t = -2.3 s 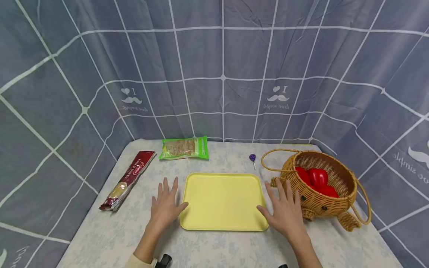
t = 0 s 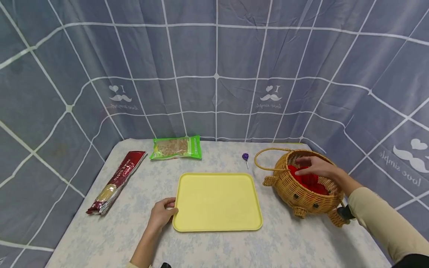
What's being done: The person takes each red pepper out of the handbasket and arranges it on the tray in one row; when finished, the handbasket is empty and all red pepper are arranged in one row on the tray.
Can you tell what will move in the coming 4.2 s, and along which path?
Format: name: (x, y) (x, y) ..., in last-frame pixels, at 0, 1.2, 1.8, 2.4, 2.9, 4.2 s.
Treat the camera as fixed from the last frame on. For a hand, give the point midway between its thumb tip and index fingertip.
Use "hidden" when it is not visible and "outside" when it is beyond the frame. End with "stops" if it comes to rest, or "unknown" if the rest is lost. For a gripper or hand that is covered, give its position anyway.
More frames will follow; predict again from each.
red bell pepper: (294, 172) (292, 169) (298, 168) (305, 164) (307, 157) (260, 142)
right hand: (294, 167) (288, 172) (293, 167) (305, 160) (308, 152) (264, 138)

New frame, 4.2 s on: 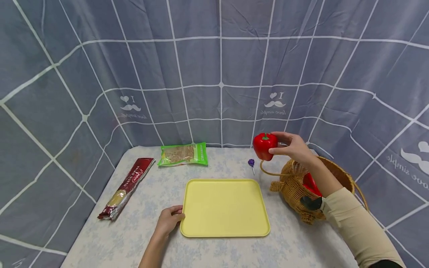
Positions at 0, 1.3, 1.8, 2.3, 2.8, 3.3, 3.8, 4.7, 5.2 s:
red bell pepper: (265, 146) (227, 163) (213, 167) (204, 174) (197, 176) (196, 179) stops
right hand: (268, 142) (230, 159) (215, 163) (206, 172) (199, 175) (197, 178) (195, 179) (212, 167) (240, 161)

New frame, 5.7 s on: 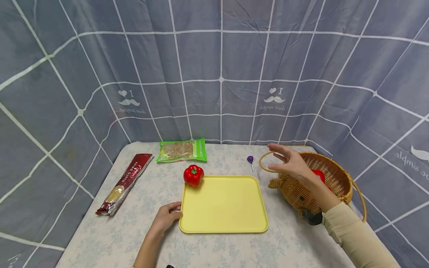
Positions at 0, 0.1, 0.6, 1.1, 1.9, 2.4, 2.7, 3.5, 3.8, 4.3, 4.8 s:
red bell pepper: hidden hidden hidden hidden hidden hidden hidden hidden (306, 182) (310, 180) (315, 173)
right hand: (267, 156) (273, 155) (293, 159) (303, 167) unknown

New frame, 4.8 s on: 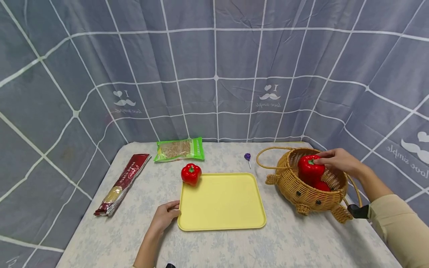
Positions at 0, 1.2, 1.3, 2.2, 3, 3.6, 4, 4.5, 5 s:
red bell pepper: (311, 168) (277, 145) (272, 145) (235, 159) (213, 175) (210, 174) stops
right hand: (314, 159) (280, 137) (275, 138) (237, 153) (215, 168) (211, 167) (212, 167) (218, 160) (254, 144)

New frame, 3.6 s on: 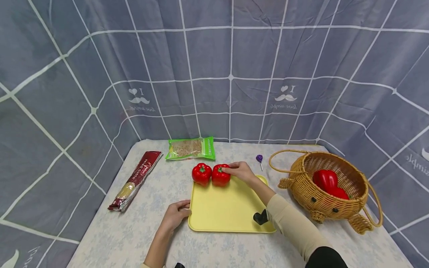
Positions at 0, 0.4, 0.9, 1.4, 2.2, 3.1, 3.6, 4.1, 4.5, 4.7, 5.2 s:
red bell pepper: (325, 179) (325, 179) (325, 179) (325, 179) (325, 179) hidden hidden hidden (322, 178) (321, 174) (321, 165)
right hand: (223, 168) (223, 168) (230, 162) (268, 147) (319, 167) unknown

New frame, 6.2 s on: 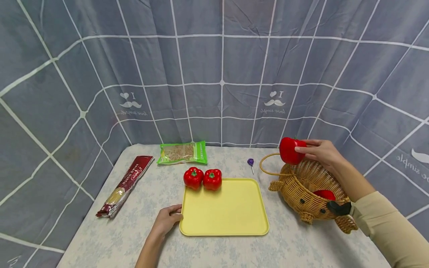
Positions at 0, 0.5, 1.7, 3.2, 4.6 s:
red bell pepper: (292, 150) (276, 148) (241, 164) (232, 178) (233, 178)
right hand: (297, 144) (282, 143) (245, 161) (233, 179) (244, 177)

